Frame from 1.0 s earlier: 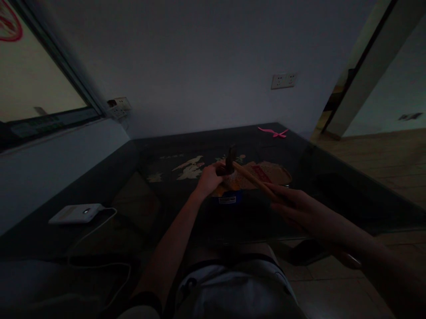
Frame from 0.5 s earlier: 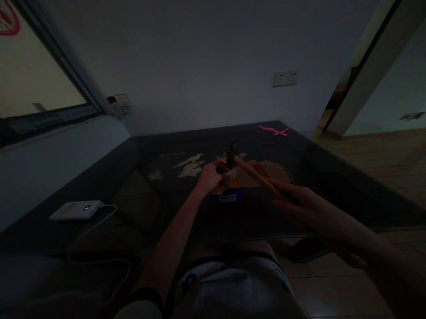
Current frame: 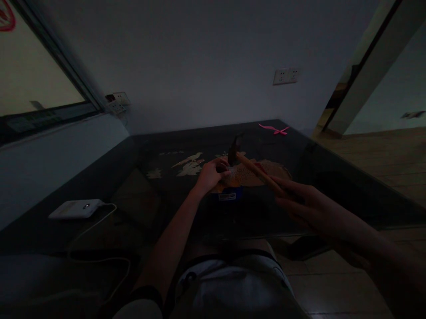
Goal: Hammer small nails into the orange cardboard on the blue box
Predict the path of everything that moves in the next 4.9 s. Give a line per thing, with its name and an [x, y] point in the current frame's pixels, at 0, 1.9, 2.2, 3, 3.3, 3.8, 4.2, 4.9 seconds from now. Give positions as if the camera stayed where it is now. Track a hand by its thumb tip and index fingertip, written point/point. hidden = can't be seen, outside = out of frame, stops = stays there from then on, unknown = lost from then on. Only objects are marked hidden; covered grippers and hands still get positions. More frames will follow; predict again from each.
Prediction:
wooden-handled claw hammer: [264, 177] hidden [301, 189] [296, 189] [295, 189] [280, 168] [265, 173] [264, 172]
small metal nail: hidden hidden [229, 210] [231, 166] [231, 167] [230, 169] stops
left hand: [230, 174]/[229, 167] [223, 215]/[221, 214] [226, 215]/[232, 208] [231, 167]/[230, 166] [231, 169]/[231, 167] stops

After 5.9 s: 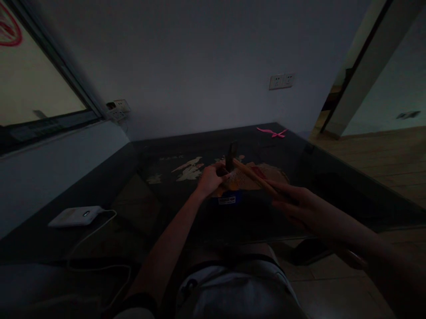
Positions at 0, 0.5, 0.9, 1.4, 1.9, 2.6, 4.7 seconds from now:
wooden-handled claw hammer: [261, 183] [262, 177] [261, 179] [262, 176] [263, 175] [261, 183] [304, 228]
left hand: [229, 175]/[229, 171] [230, 175]/[230, 170] [229, 175]/[229, 170] [228, 175]/[229, 169] [229, 175]/[229, 170] [228, 176]/[229, 168] [222, 192]/[214, 174]
right hand: [271, 200]/[260, 182] [273, 199]/[260, 181] [271, 200]/[260, 180] [274, 200]/[264, 181] [274, 198]/[264, 179] [270, 202]/[260, 184] [305, 242]/[294, 234]

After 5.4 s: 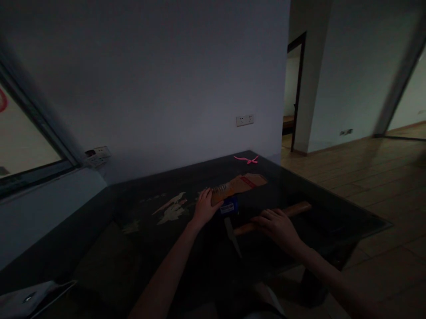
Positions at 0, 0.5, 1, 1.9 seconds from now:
wooden-handled claw hammer: [260, 222] [255, 208] [248, 199] [246, 197]
orange cardboard piece: [234, 187] [242, 172] stops
small blue box: [228, 207] [236, 185] stops
left hand: [222, 201]/[213, 189] [231, 182]/[224, 175] [222, 183]/[215, 174] [201, 224]/[203, 220]
right hand: [259, 224]/[253, 221] [255, 210]/[251, 208] [246, 203]/[242, 200] [243, 201]/[242, 197]

